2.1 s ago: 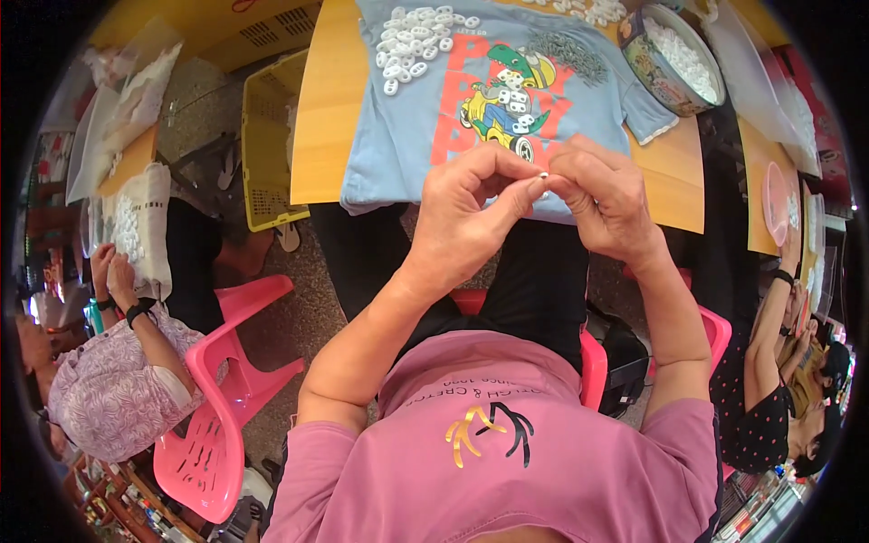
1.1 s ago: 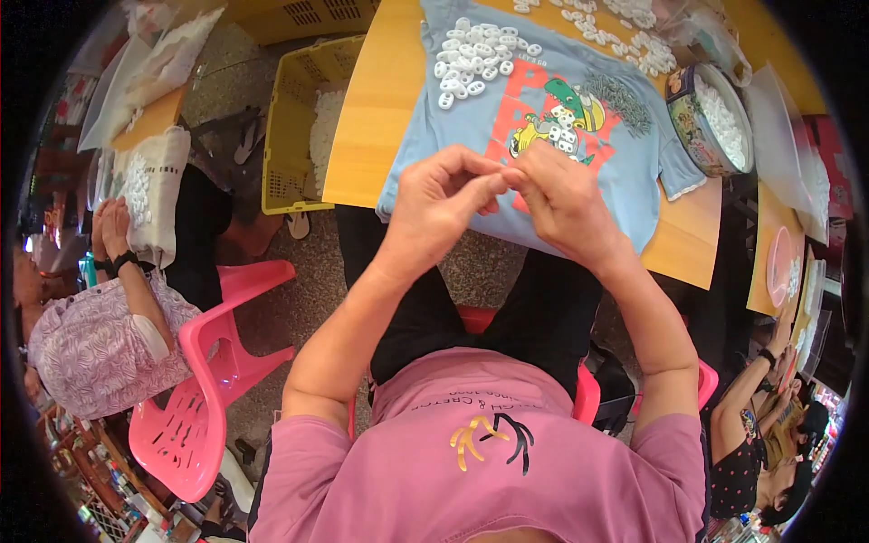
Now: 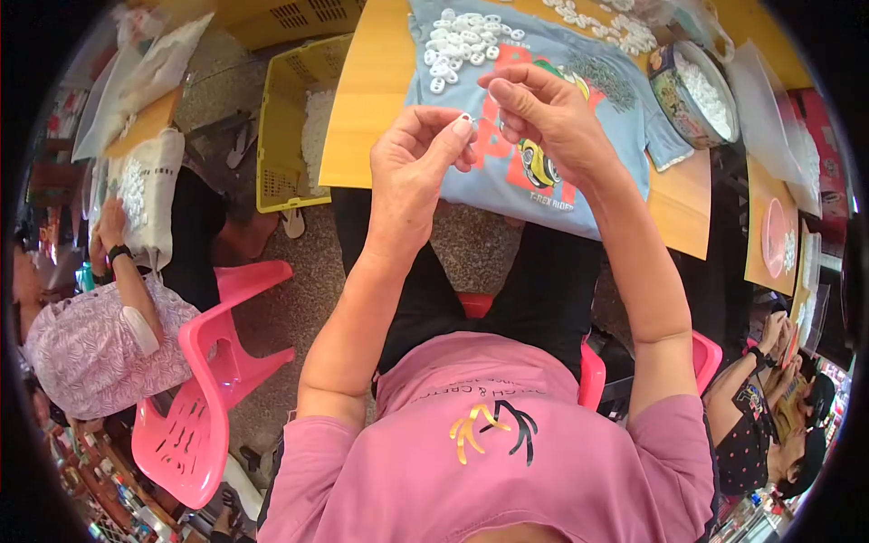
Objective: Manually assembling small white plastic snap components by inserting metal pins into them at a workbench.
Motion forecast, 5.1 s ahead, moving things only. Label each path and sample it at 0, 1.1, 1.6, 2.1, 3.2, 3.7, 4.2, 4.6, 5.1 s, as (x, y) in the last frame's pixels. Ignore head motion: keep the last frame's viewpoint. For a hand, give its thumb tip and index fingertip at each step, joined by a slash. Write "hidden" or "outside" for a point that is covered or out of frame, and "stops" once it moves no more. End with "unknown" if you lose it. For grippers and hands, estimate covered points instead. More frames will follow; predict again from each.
small white plastic insert: (466, 118) (509, 131) (510, 128) (503, 126) (495, 176) (502, 160) (508, 146) (494, 147) (511, 155)
white oval two-hole plastic shell: hidden (530, 124) (515, 123) (506, 121) (498, 169) (492, 149) (515, 143) (585, 125) (580, 150)
left hand: (466, 123)/(464, 122) (513, 138)/(509, 135) (510, 136)/(507, 130) (506, 143)/(503, 130) (505, 193)/(534, 144) (496, 158)/(511, 127) (508, 159)/(501, 152) (502, 159)/(496, 160) (496, 147)/(512, 151)
right hand: (498, 83)/(480, 84) (545, 126)/(521, 111) (532, 129)/(520, 106) (522, 132)/(515, 115) (526, 171)/(529, 82) (515, 156)/(541, 88) (526, 154)/(520, 132) (588, 132)/(576, 117) (560, 141)/(538, 141)

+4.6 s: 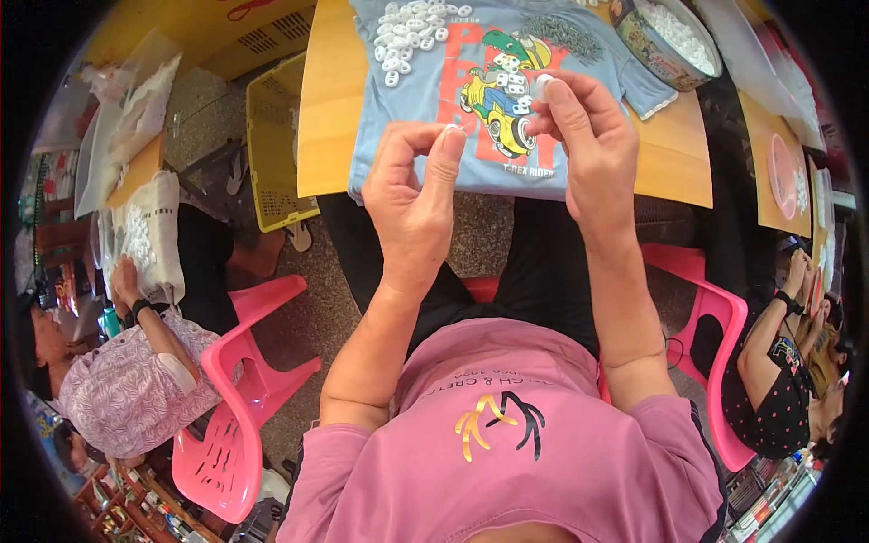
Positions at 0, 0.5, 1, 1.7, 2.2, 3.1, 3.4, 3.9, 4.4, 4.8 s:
small white plastic insert: (452, 128) (470, 132) (472, 137) (487, 131) (509, 134) (499, 132) (502, 133) (495, 129) (490, 127) (474, 127)
white oval two-hole plastic shell: (543, 86) (542, 112) (540, 141) (542, 114) (528, 112) (519, 118) (517, 120) (506, 120) (494, 121) (482, 122)
left hand: (463, 138)/(458, 140) (451, 127)/(472, 127) (462, 131)/(471, 142) (474, 125)/(489, 130) (496, 127)/(514, 125) (491, 129)/(502, 135) (492, 131)/(503, 135) (488, 129)/(491, 135) (485, 135)/(485, 142) (473, 139)/(477, 133)
right hand: (546, 91)/(532, 79) (517, 107)/(496, 112) (492, 137)/(493, 122) (553, 103)/(530, 67) (539, 110)/(526, 78) (533, 129)/(522, 105) (531, 130)/(521, 107) unknown

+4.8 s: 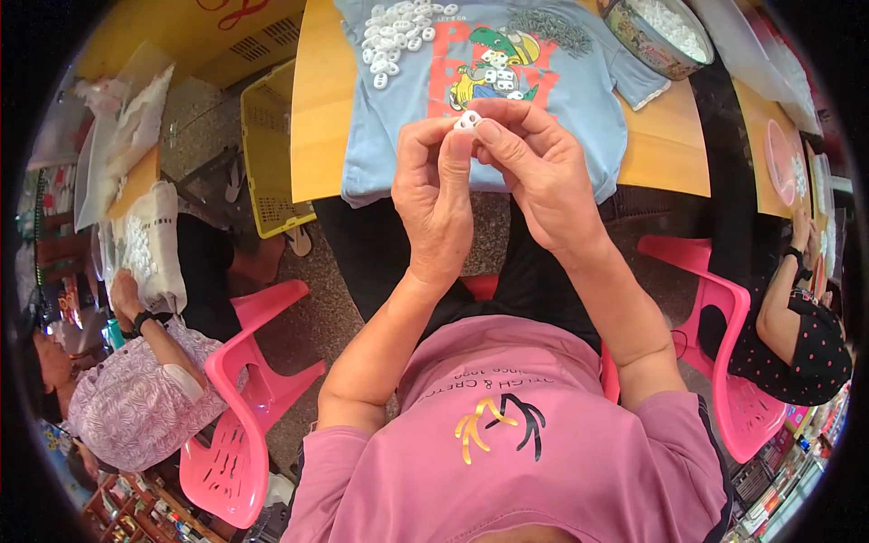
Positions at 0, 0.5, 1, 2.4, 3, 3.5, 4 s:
white oval two-hole plastic shell: (470, 119) (454, 150) (427, 158) hidden hidden hidden hidden
left hand: (461, 138)/(466, 131) (443, 159)/(490, 141) (420, 160)/(458, 148) (476, 145)/(478, 118) (526, 99)/(519, 86) (544, 96)/(538, 91) (548, 120)/(546, 110)
right hand: (491, 125)/(476, 104) (477, 152)/(477, 86) (447, 164)/(441, 99) (512, 34)/(517, 30) (536, 62)/(536, 88) (549, 80)/(552, 102) (556, 100)/(553, 118)

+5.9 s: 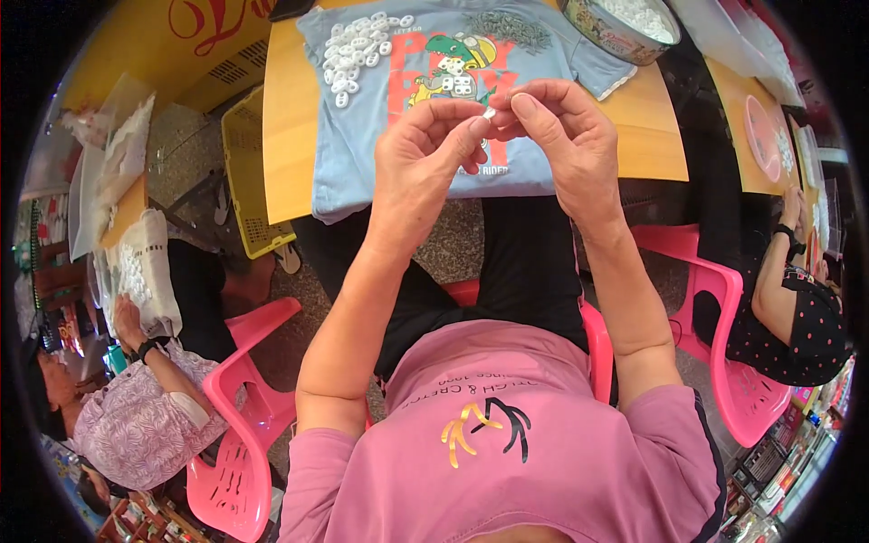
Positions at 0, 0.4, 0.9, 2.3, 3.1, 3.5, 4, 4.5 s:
small white plastic insert: (489, 114) (479, 127) (470, 119) (469, 117) (466, 120) stops
small metal spring pin: hidden (486, 124) (501, 111) (485, 120) (475, 123) (481, 130) (478, 130) (475, 140)
left hand: (488, 125)/(483, 117) (477, 131)/(469, 125) (469, 125)/(469, 121) (459, 126)/(470, 119) (459, 129)/(463, 121) (462, 136)/(470, 131) stops
right hand: (524, 101)/(513, 95) (508, 108)/(492, 101) (520, 110)/(501, 99) (503, 115)/(494, 112) (486, 120)/(480, 116) (495, 126)/(498, 119) (490, 122)/(488, 125) (494, 127)/(493, 114)

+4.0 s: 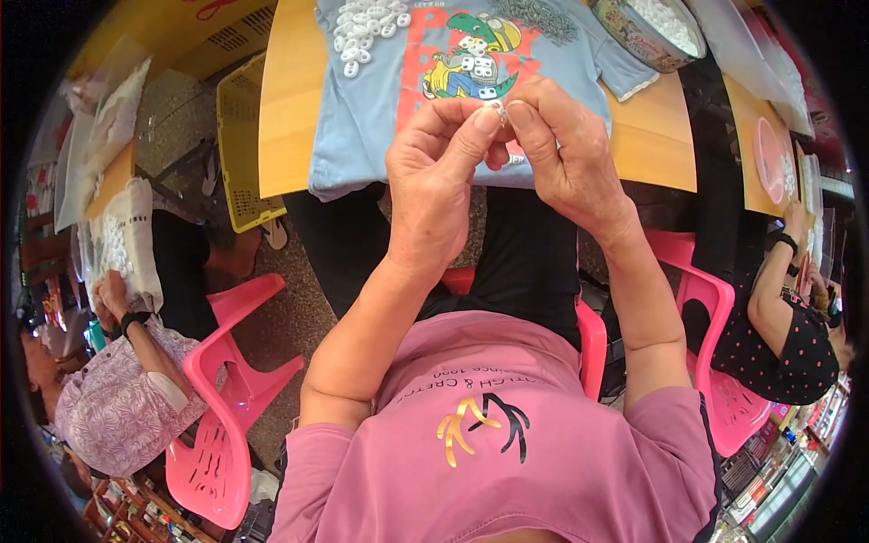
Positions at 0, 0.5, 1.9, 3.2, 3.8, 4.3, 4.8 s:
small white plastic insert: (494, 107) (491, 109) (336, 124) (442, 99) (448, 98) (455, 104) (449, 162)
small metal spring pin: (504, 115) (499, 126) (347, 122) hidden hidden hidden hidden
white oval two-hole plastic shell: hidden hidden hidden (477, 88) (464, 91) (465, 98) (448, 152)
left hand: (487, 112)/(492, 111) (487, 114)/(488, 117) (330, 133)/(333, 128) (441, 108)/(442, 106) (444, 106)/(451, 107) (434, 112)/(447, 108) (421, 148)/(486, 130)
right hand: (517, 109)/(513, 111) (520, 114)/(521, 101) (362, 65)/(354, 59) (496, 94)/(471, 68) (478, 109)/(463, 75) (478, 103)/(459, 78) (470, 151)/(451, 67)

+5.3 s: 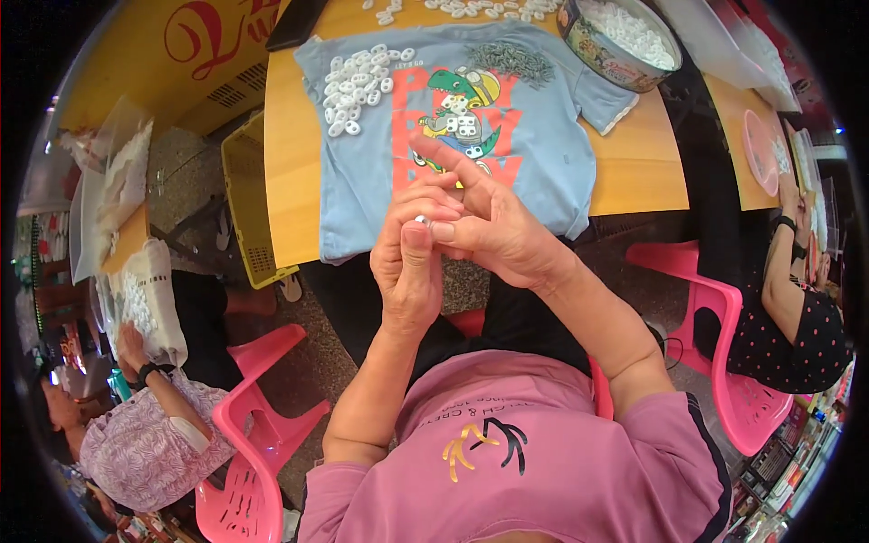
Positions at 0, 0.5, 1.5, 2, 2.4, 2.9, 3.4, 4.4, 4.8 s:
small white plastic insert: hidden hidden hidden (473, 146) (471, 161) (472, 163) (458, 152) (470, 156) (467, 161)
left hand: (412, 227)/(454, 208) (264, 179)/(261, 165) (444, 144)/(442, 129) (471, 152)/(469, 148) (465, 167)/(464, 157) (469, 171)/(469, 160) (459, 157)/(458, 149) (471, 162)/(467, 158) (471, 170)/(468, 166)
right hand: (440, 227)/(421, 142) (491, 125)/(480, 113) (472, 110)/(475, 107) (489, 147)/(488, 148) (544, 91)/(548, 87) (535, 88)/(540, 86) (542, 93)/(535, 84) (491, 140)/(474, 145) (486, 154)/(479, 153)

